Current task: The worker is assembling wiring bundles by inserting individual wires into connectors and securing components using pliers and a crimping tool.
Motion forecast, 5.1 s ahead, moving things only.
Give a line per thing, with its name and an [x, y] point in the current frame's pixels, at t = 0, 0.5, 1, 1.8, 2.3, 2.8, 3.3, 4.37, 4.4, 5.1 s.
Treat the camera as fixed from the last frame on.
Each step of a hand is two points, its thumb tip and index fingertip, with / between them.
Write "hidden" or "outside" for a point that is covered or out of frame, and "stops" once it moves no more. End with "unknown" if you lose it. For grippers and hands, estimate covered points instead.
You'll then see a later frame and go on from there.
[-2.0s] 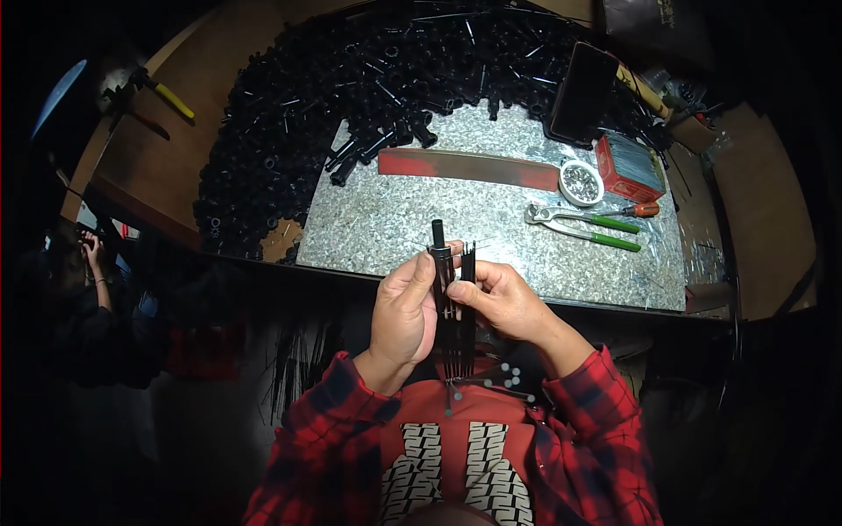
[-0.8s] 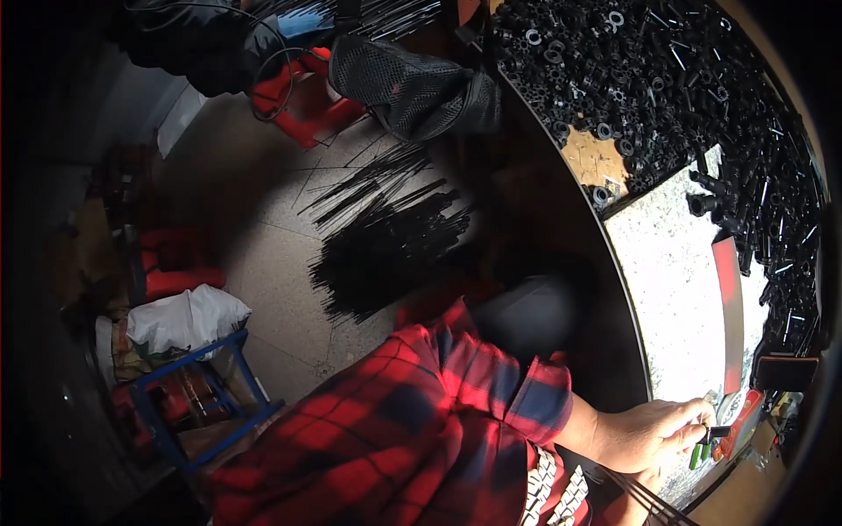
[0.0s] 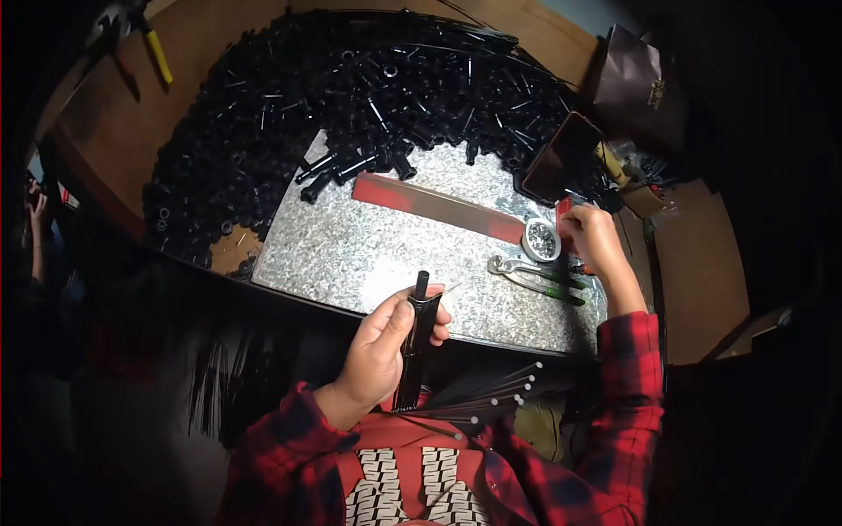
bundle of thin black rods: [412, 368] [415, 366] [410, 362] [425, 404] [423, 408] [419, 409] [413, 409] [393, 370] stops
black plastic tubular sleeve: hidden hidden [463, 157] [447, 256] [434, 268] [438, 264] [432, 268] [393, 273] [394, 273] [404, 281]
left hand: [406, 303]/[440, 291] [408, 300]/[438, 289] [411, 303]/[440, 285] [430, 305]/[460, 313] [424, 305]/[455, 310] [412, 302]/[445, 304] [414, 308]/[443, 299] [381, 311]/[410, 289] [381, 314]/[410, 291] [394, 319]/[417, 288]
right hand: [571, 222]/[569, 222] [512, 180]/[510, 179] [467, 162]/[466, 153] [452, 265]/[444, 221] [434, 278]/[430, 236] [430, 322]/[424, 272] [427, 324]/[431, 298] [402, 328]/[400, 342] [402, 330]/[400, 344] [403, 335]/[403, 350]

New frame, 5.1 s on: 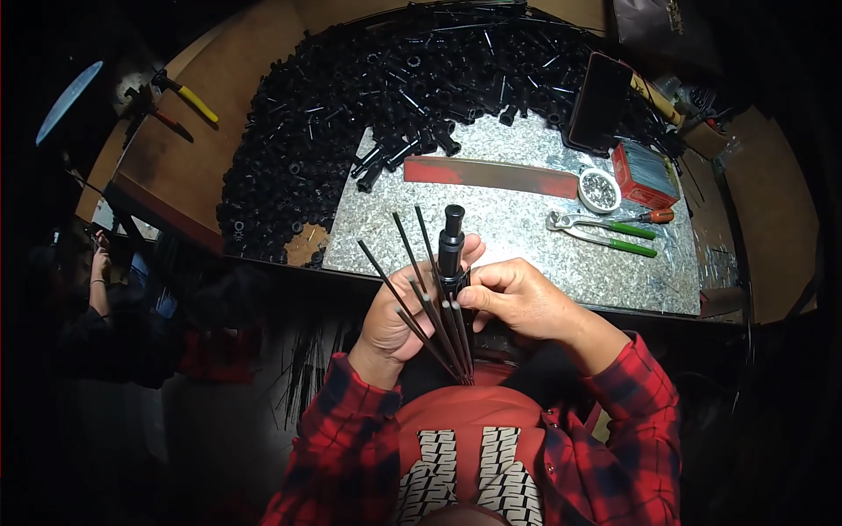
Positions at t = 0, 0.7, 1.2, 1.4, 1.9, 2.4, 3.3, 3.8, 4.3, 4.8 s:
bundle of thin black rods: [450, 331] [442, 322] [378, 283] [362, 273] [357, 278] [369, 276] [347, 285] [381, 287] [385, 295] [380, 290]
black plastic tubular sleeve: [451, 245] [437, 234] [381, 218] [372, 225] [359, 237] [370, 227] [339, 256] [348, 271] [328, 268] [347, 272]
green-handled pincer pliers: [600, 231] [600, 231] [600, 231] [600, 231] [600, 231] [600, 231] [600, 231] [600, 231] [599, 231] [575, 223]
left hand: [439, 279]/[466, 250] [426, 273]/[462, 241] [397, 273]/[391, 249] [388, 262]/[383, 251] [374, 273]/[370, 259] [385, 270]/[385, 241] [376, 278]/[361, 267] [392, 280]/[379, 265] [383, 283]/[373, 274] [406, 283]/[400, 285]
right hand: [458, 297]/[462, 314] [451, 289]/[465, 306] [401, 275]/[427, 278] [395, 282]/[419, 284] [388, 292]/[411, 298] [396, 282]/[420, 291] [384, 291]/[397, 290] [429, 298]/[439, 279] [605, 252]/[621, 241] [594, 254]/[607, 251]

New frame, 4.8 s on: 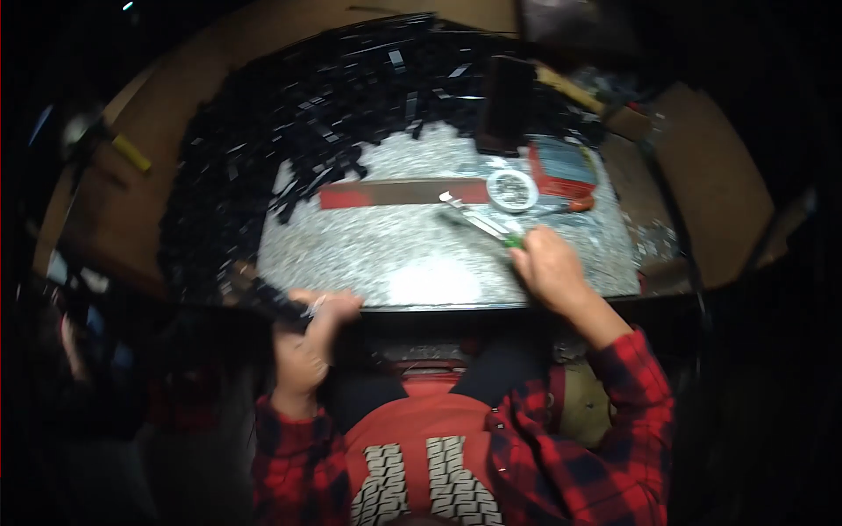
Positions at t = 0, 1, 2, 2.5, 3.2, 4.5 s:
bundle of thin black rods: [305, 316] [320, 315] [326, 315] [328, 308] [324, 312] [333, 315]
black plastic tubular sleeve: [274, 302] [323, 301] [334, 302] [336, 291] [332, 294] [345, 305]
green-handled pincer pliers: [489, 226] [410, 284] [409, 364] [413, 333] [410, 336] [425, 336]
left hand: [329, 306]/[323, 308] [383, 342]/[342, 290] [377, 359]/[368, 315] [380, 339]/[357, 307] [372, 364]/[364, 295] [361, 355]/[356, 320]
right hand: [516, 253]/[529, 248] [436, 273]/[440, 264] [440, 378]/[438, 382] [453, 343]/[457, 335] [452, 370]/[443, 352] [461, 365]/[467, 332]

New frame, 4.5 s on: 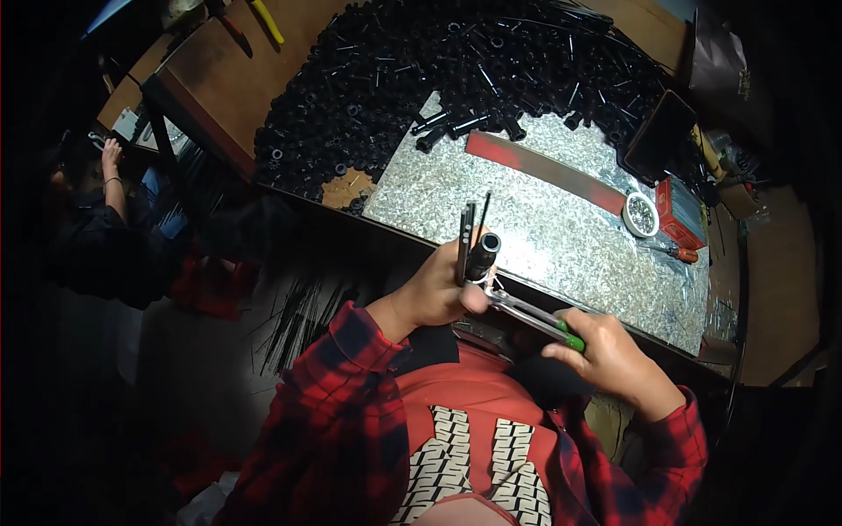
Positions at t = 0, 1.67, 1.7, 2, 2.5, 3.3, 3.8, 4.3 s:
bundle of thin black rods: [467, 260] [434, 276] [437, 280] [455, 306] [471, 269] [478, 265] [459, 259] [454, 262]
black plastic tubular sleeve: [484, 255] [455, 281] [458, 285] [477, 309] [492, 270] [499, 264] [475, 252] [468, 258]
green-handled pincer pliers: [533, 316] [531, 331] [531, 336] [545, 371] [547, 342] [545, 315] [530, 311] [633, 203]
left hand: [492, 312]/[480, 274] [468, 343]/[480, 273] [469, 348]/[482, 277] [490, 361]/[511, 313] [500, 334]/[514, 292] [511, 330]/[506, 285] [495, 312]/[496, 279] [499, 306]/[489, 257]
right hand: [549, 356]/[567, 327] [564, 375]/[583, 353] [561, 382]/[578, 359] [560, 439]/[562, 404] [556, 415]/[568, 387] [590, 354]/[566, 307] [537, 337]/[548, 325] [643, 229]/[646, 222]

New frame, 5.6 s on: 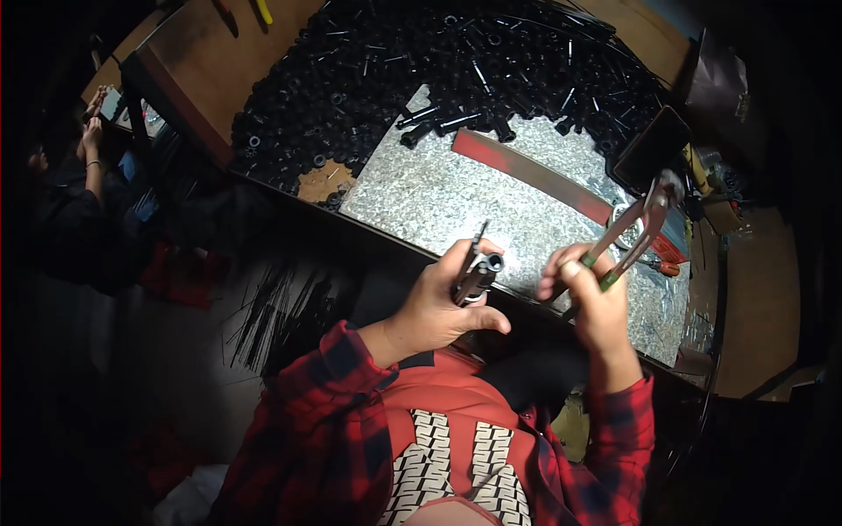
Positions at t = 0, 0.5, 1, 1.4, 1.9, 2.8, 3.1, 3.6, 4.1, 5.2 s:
bundle of thin black rods: [468, 276] [480, 285] [486, 284] [485, 283] [462, 300] [450, 287] [452, 285] [451, 284] [413, 281] [415, 279]
black plastic tubular sleeve: [487, 272] [504, 278] [511, 276] [513, 275] [486, 297] [468, 283] [473, 281] [472, 278] [430, 280] [433, 275]
green-handled pincer pliers: [624, 243] [564, 299] [553, 309] [537, 307] [581, 259] [561, 283] [528, 281] [515, 278] [497, 271] [479, 327]
left hand: [510, 329]/[497, 259] [513, 341]/[501, 260] [520, 341]/[506, 257] [518, 339]/[505, 256] [501, 350]/[501, 267] [492, 344]/[479, 251] [492, 344]/[480, 246] [492, 342]/[479, 246] [455, 352]/[470, 256] [472, 343]/[472, 270]
right hand: [568, 265]/[561, 265] [505, 305]/[503, 298] [506, 306]/[507, 300] [507, 306]/[502, 300] [520, 275]/[511, 272] [485, 304]/[484, 298] [481, 306]/[482, 302] [477, 307]/[478, 303] [483, 326]/[492, 305] [550, 335]/[528, 291]

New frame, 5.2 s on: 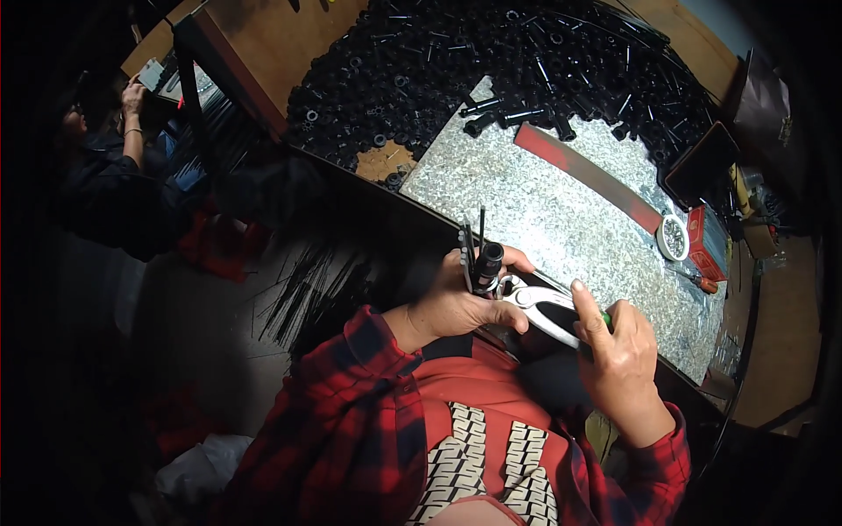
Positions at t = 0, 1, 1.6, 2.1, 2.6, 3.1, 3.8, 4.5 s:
bundle of thin black rods: [471, 266] [453, 260] [454, 247] [664, 342] [565, 328] [571, 322] [586, 281] [612, 250]
black plastic tubular sleeve: [489, 263] [471, 269] [337, 167] [504, 313] hidden hidden hidden hidden
green-handled pincer pliers: [553, 309] [571, 331] [628, 320] stops
small black plastic cap: hidden hidden hidden hidden hidden hidden [429, 114] [558, 139]
left hand: [523, 333]/[527, 262] [515, 307]/[513, 274] [317, 158]/[403, 153] [531, 303]/[535, 372] [657, 280]/[660, 204] [661, 289]/[658, 275] [432, 123]/[425, 107] [549, 150]/[561, 122]
right hand: [593, 334]/[580, 287] [581, 349]/[563, 301] [512, 393]/[501, 378] [655, 344]/[653, 334] [517, 356]/[523, 343] [618, 309]/[614, 271] [632, 243]/[620, 233] [627, 236]/[611, 226]

